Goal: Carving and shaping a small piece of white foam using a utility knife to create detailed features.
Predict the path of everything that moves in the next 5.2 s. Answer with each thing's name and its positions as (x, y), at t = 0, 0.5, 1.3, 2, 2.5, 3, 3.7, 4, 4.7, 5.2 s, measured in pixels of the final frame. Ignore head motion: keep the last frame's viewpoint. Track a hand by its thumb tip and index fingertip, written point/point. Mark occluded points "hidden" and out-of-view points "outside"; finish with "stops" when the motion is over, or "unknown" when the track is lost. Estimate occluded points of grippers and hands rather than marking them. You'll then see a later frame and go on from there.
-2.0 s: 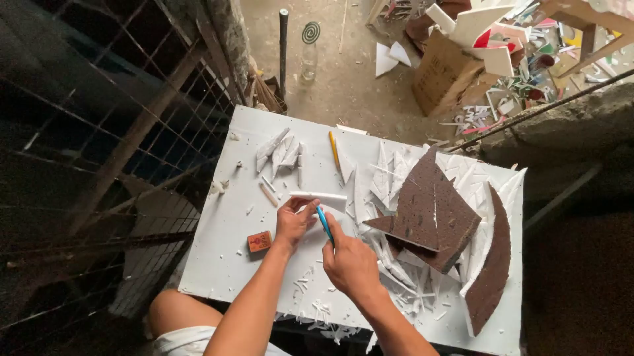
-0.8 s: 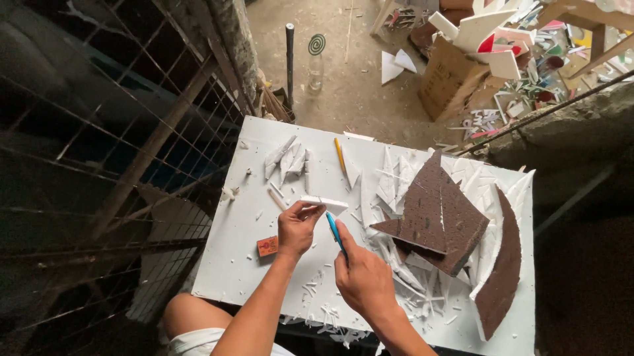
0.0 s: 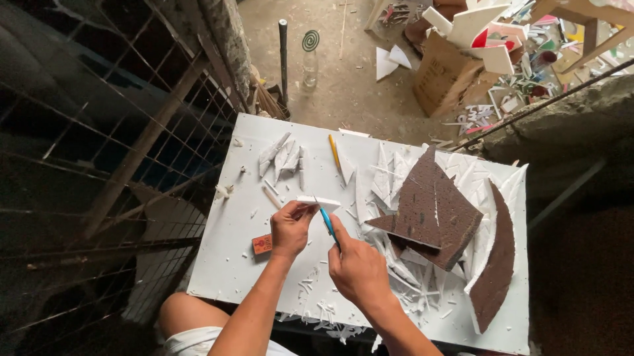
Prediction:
blue utility knife: (328, 222) (328, 224) (334, 230) (342, 228) (360, 252) (367, 274) (344, 242) (335, 241) (336, 241) (336, 236)
small triangular white foam piece: (321, 203) (320, 202) (321, 201) (322, 203) (322, 212) (323, 221) (317, 219) stops
left hand: (316, 209)/(315, 205) (316, 209)/(314, 202) (315, 209)/(315, 200) (320, 209)/(318, 205) (315, 208)/(313, 201) (325, 229)/(324, 225) stops
right hand: (338, 250)/(335, 216) (338, 253)/(336, 217) (339, 250)/(333, 217) (348, 248)/(344, 215) (360, 275)/(365, 244) (379, 290)/(366, 277) (348, 268)/(349, 235) (342, 268)/(342, 236) (346, 268)/(343, 235) (347, 264)/(344, 232)

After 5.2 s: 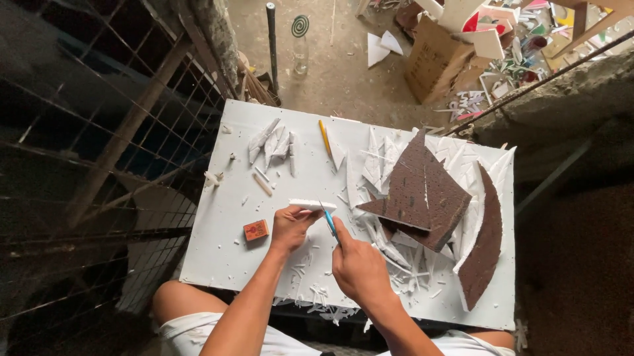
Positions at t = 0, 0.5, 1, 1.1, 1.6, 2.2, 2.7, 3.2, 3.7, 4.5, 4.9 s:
blue utility knife: (330, 222) (336, 227) (337, 229) (338, 230) (350, 228) (346, 224) (338, 225) (337, 223) (341, 220) (338, 227) (339, 227)
small triangular white foam piece: (313, 205) (307, 199) (310, 201) (310, 201) (313, 199) (304, 195) stops
left hand: (319, 217)/(318, 208) (315, 215)/(314, 204) (315, 217)/(314, 205) (316, 216)/(317, 207) (322, 213)/(321, 203) (322, 211)/(320, 201) (319, 214)/(319, 203) (320, 216)/(320, 202) (316, 211)/(313, 197) (318, 210)/(315, 195) (321, 214)/(319, 199)
right hand: (341, 249)/(337, 219) (341, 247)/(337, 218) (343, 247)/(338, 218) (344, 246)/(338, 217) (356, 243)/(352, 216) (351, 249)/(352, 216) (345, 251)/(343, 222) (345, 246)/(342, 219) (346, 245)/(349, 213) (344, 247)/(338, 221) (344, 247)/(338, 220)

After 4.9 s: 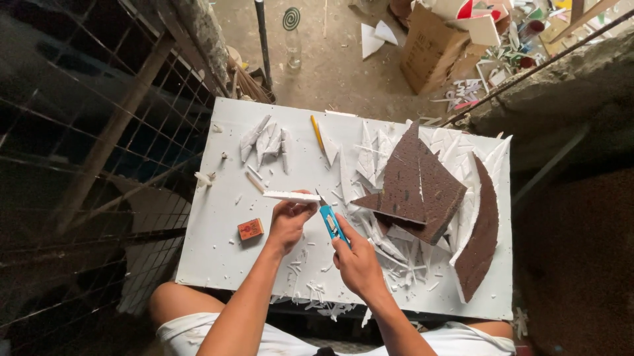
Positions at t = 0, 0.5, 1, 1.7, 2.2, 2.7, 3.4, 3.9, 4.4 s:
blue utility knife: (332, 223) (375, 238) (362, 241) (378, 228) (369, 226) (336, 206) (324, 209) stops
small triangular white foam piece: (293, 196) (313, 199) (346, 218) (315, 197) (309, 192) (300, 191) (305, 190) stops
left hand: (314, 210)/(312, 195) (321, 215)/(314, 201) (345, 246)/(356, 204) (321, 214)/(324, 210) (316, 205)/(310, 194) (295, 203)/(290, 192) (294, 200)/(294, 191) stops
right hand: (338, 243)/(331, 216) (377, 266)/(380, 230) (356, 262)/(361, 233) (371, 248)/(367, 239) (368, 243)/(358, 231) (339, 221)/(337, 202) (328, 223)/(326, 207) (325, 224)/(323, 202) (322, 223)/(320, 202)

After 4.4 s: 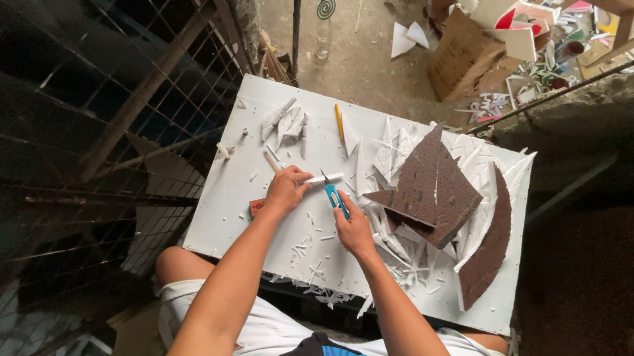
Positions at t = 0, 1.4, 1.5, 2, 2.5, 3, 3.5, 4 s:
blue utility knife: (335, 198) (330, 201) (330, 201) (330, 199) (346, 204) (337, 200) (328, 199) (329, 200)
right hand: (335, 211)/(336, 191) (336, 223)/(332, 197) (338, 225)/(333, 199) (337, 221)/(333, 196) (344, 221)/(347, 198) (338, 216)/(340, 196) (330, 216)/(332, 195) (330, 216)/(331, 196)

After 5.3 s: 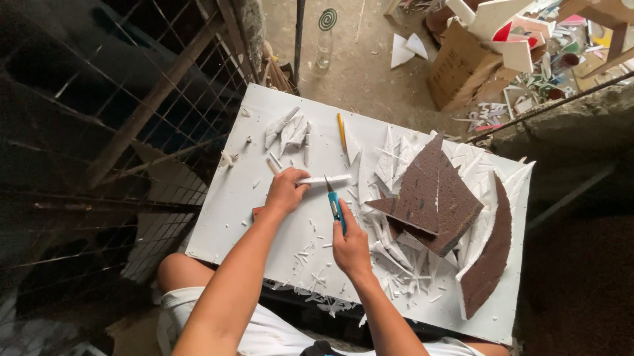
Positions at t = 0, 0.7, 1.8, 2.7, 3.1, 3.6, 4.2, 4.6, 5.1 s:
blue utility knife: (336, 207) (323, 201) (334, 204) (315, 204) (315, 205) (313, 205) (311, 201) stops
right hand: (335, 226)/(337, 200) (330, 224)/(325, 197) (334, 220)/(337, 200) (316, 222)/(318, 197) (315, 224)/(317, 199) (315, 224)/(317, 198) (313, 220)/(314, 195) (318, 223)/(315, 196) (317, 225)/(312, 198)

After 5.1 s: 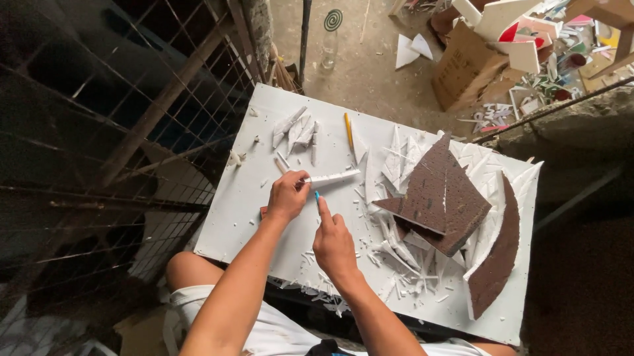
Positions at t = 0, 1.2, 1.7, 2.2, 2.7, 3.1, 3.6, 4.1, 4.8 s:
blue utility knife: (318, 200) (329, 206) (328, 204) (348, 206) (384, 207) (404, 219) (408, 219) (411, 224) (375, 191)
small triangular white foam piece: (332, 178) (333, 178) (336, 179) (332, 177) (362, 215) (382, 225) (387, 223) (389, 231) (357, 205)
left hand: (307, 185)/(307, 178) (308, 188)/(307, 178) (310, 187)/(310, 179) (310, 187)/(308, 175) (340, 214)/(340, 204) (334, 184)/(330, 177) (356, 189)/(351, 164) (340, 220)/(336, 191) (345, 207)/(342, 203)
right hand: (326, 226)/(321, 198) (330, 222)/(333, 200) (329, 216)/(329, 197) (348, 217)/(348, 204) (364, 215)/(379, 211) (386, 227)/(397, 223) (391, 228)/(401, 223) (394, 235)/(405, 229) (359, 204)/(370, 194)

